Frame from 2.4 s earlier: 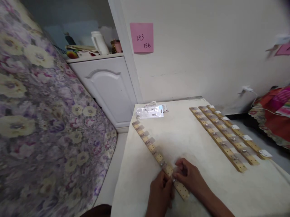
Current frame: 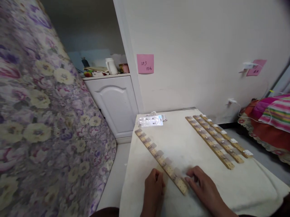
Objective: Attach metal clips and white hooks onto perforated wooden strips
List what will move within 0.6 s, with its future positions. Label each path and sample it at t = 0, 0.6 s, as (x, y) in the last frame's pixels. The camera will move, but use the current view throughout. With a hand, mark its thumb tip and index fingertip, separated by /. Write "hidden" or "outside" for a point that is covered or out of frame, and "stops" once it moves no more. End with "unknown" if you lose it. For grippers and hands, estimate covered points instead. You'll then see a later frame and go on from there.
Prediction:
right hand: (186, 178)/(188, 179) (151, 154)/(157, 150)

